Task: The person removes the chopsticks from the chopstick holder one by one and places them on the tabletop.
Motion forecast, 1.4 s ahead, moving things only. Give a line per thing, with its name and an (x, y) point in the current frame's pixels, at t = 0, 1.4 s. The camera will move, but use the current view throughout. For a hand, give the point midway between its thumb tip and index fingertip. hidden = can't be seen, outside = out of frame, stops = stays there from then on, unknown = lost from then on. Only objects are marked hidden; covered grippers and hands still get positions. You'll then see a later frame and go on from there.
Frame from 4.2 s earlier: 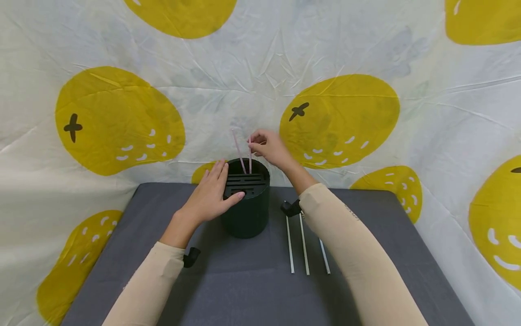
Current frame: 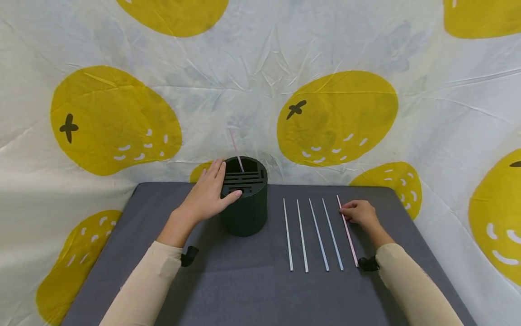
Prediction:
right hand: (349, 211) (343, 195)

